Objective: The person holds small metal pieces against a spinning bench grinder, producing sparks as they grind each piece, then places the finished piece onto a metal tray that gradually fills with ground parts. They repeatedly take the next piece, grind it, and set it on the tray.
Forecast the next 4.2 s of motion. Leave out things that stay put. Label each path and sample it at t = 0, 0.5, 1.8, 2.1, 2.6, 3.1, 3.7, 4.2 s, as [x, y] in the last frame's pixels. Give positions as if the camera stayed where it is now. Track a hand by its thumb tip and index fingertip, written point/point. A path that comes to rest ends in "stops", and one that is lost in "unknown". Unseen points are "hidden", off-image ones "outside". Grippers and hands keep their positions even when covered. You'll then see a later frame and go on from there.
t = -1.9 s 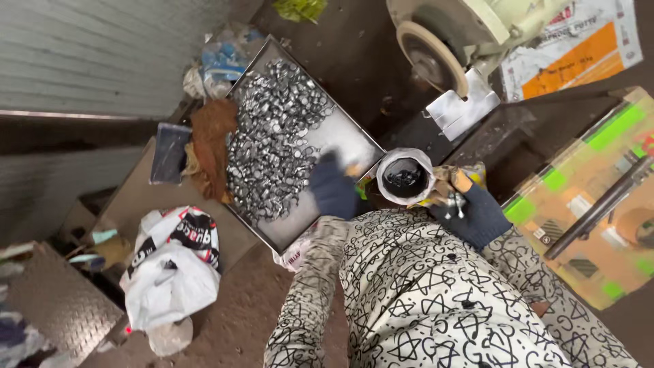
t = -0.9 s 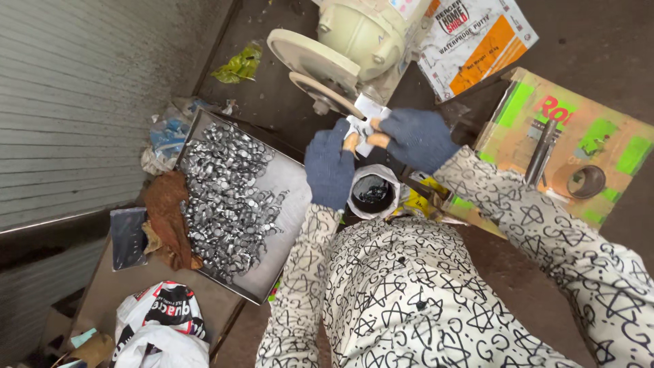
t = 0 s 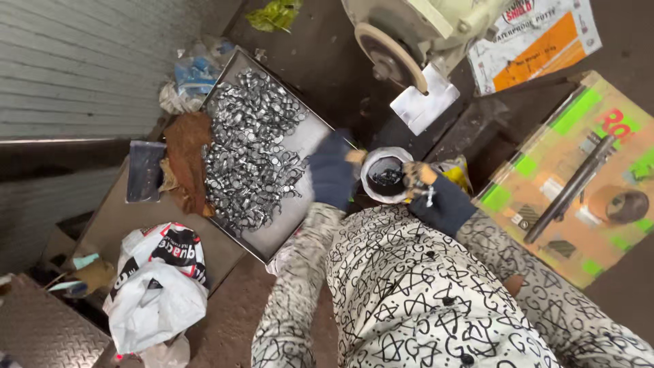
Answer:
small metal piece: hidden hidden hidden hidden [420, 118] [418, 103] hidden hidden
left hand: [362, 153]/[344, 133] [380, 149]/[378, 138] [309, 159]/[284, 150] [370, 149]/[369, 133] [398, 135]/[388, 104] [395, 118]/[397, 96] [341, 151]/[331, 130] [401, 146]/[395, 124]
right hand: [428, 167]/[412, 168] [394, 183]/[403, 159] [410, 181]/[400, 186] [413, 168]/[410, 164] [427, 135]/[435, 110] [429, 112]/[428, 93] [426, 173]/[402, 176] [405, 161]/[410, 141]

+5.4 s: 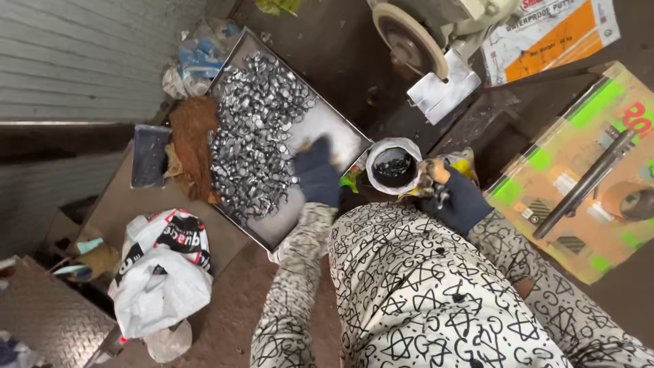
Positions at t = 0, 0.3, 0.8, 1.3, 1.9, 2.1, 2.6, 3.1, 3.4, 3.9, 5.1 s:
small metal piece: hidden hidden hidden hidden hidden hidden [445, 86] [440, 82] [451, 138] hidden hidden
left hand: [337, 154]/[334, 136] [324, 153]/[326, 133] [421, 102]/[416, 82] [414, 97]/[417, 76] [358, 167]/[348, 150] [340, 165]/[338, 154] [428, 100]/[423, 74] [419, 100]/[422, 76] [426, 140]/[423, 119] [364, 147]/[363, 131] [433, 171]/[419, 138]
right hand: [438, 167]/[428, 166] [405, 176]/[398, 169] [441, 110]/[448, 96] [446, 96]/[453, 76] [439, 163]/[432, 163] [409, 176]/[416, 154] [444, 103]/[454, 79] [451, 91]/[451, 70] [464, 127]/[458, 127] [396, 169]/[400, 152] [464, 147]/[449, 148]

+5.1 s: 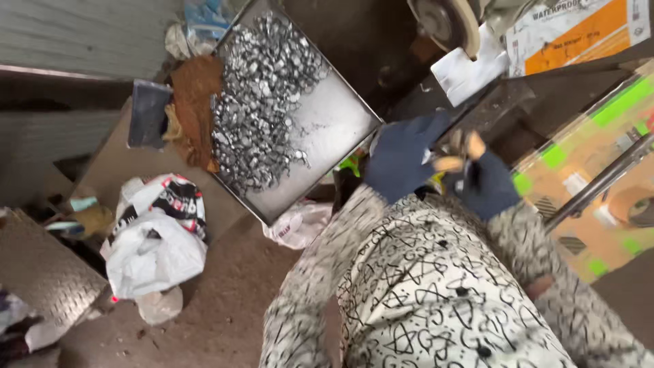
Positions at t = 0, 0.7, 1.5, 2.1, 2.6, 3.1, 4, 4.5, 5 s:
small metal piece: hidden [408, 144] [463, 65] hidden hidden hidden hidden hidden hidden
small metal piece: hidden hidden hidden hidden [369, 146] [468, 67] [476, 134] hidden hidden
left hand: [443, 158]/[433, 123] [403, 133]/[404, 112] [433, 83]/[441, 55] [313, 112]/[299, 85] [365, 135]/[365, 120] [444, 74]/[444, 46] [433, 122]/[430, 99] [309, 134]/[302, 112] [332, 121]/[321, 99]
right hand: [478, 136]/[462, 136] [415, 156]/[416, 127] [475, 75]/[477, 51] [452, 158]/[442, 156] [404, 167]/[406, 140] [467, 90]/[478, 75] [478, 112]/[469, 113] [415, 144]/[407, 140] [424, 154]/[415, 151]

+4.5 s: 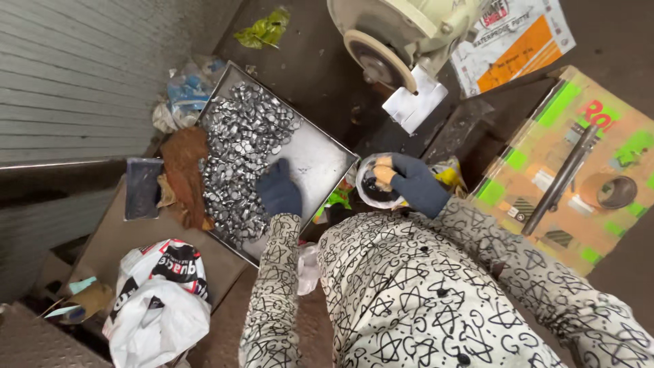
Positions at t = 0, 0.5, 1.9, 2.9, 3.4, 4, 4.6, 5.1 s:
small metal piece: hidden hidden hidden [407, 116] [408, 96] hidden hidden hidden
small metal piece: hidden hidden hidden hidden hidden hidden [387, 159] [414, 97]
left hand: [292, 181]/[283, 163] [310, 166]/[297, 149] [405, 119]/[407, 101] [395, 123]/[388, 97] [396, 116]/[392, 93] [410, 150]/[405, 130] [368, 157]/[366, 140] [390, 107]/[387, 99]
right hand: [385, 173]/[378, 171] [396, 181]/[389, 180] [431, 98]/[432, 83] [411, 133]/[417, 116] [417, 106]/[424, 91] [449, 119]/[446, 111] [398, 173]/[400, 155] [419, 109]/[429, 99]

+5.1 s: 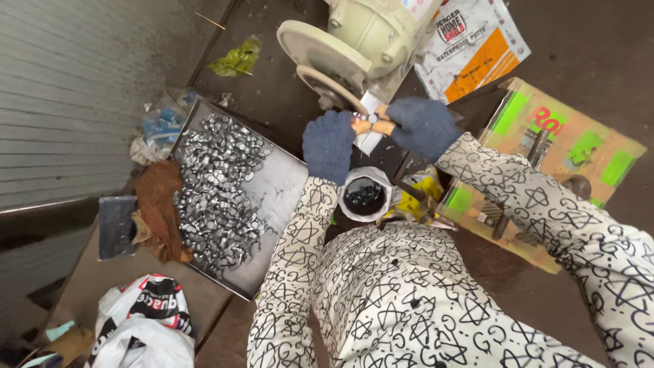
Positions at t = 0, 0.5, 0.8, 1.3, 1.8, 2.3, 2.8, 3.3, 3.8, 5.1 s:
small metal piece: hidden hidden hidden hidden hidden [361, 161] [373, 118] hidden hidden hidden
left hand: [353, 129]/[348, 122] [373, 153]/[369, 139] [268, 152]/[241, 139] [274, 170]/[262, 149] [286, 193]/[285, 176] [348, 163]/[346, 150] [355, 132]/[348, 117] [374, 166]/[367, 146] [314, 160]/[303, 148] [295, 170]/[280, 169]
right hand: [375, 130]/[384, 120] [398, 129]/[398, 114] [382, 193]/[386, 192] [333, 201]/[334, 179] [351, 206]/[353, 187] [363, 176]/[364, 153] [377, 132]/[381, 116] [398, 140]/[394, 134] [356, 193]/[355, 178] [380, 189]/[365, 192]

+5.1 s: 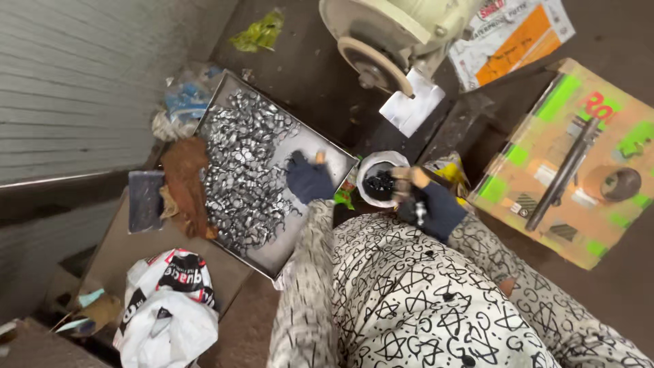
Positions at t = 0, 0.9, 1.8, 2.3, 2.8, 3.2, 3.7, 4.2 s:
small metal piece: hidden hidden hidden [389, 197] [410, 116] [411, 93] hidden hidden
left hand: [321, 151]/[305, 149] [386, 113]/[382, 100] [332, 167]/[320, 156] [378, 195]/[371, 183] [396, 124]/[391, 108] [393, 113]/[390, 92] [348, 129]/[330, 108] [320, 147]/[315, 128]
right hand: [411, 174]/[393, 177] [417, 113]/[417, 98] [401, 189]/[399, 191] [392, 207]/[377, 181] [418, 130]/[426, 116] [427, 100]/[419, 84] [440, 157]/[412, 160] [402, 179]/[390, 163]

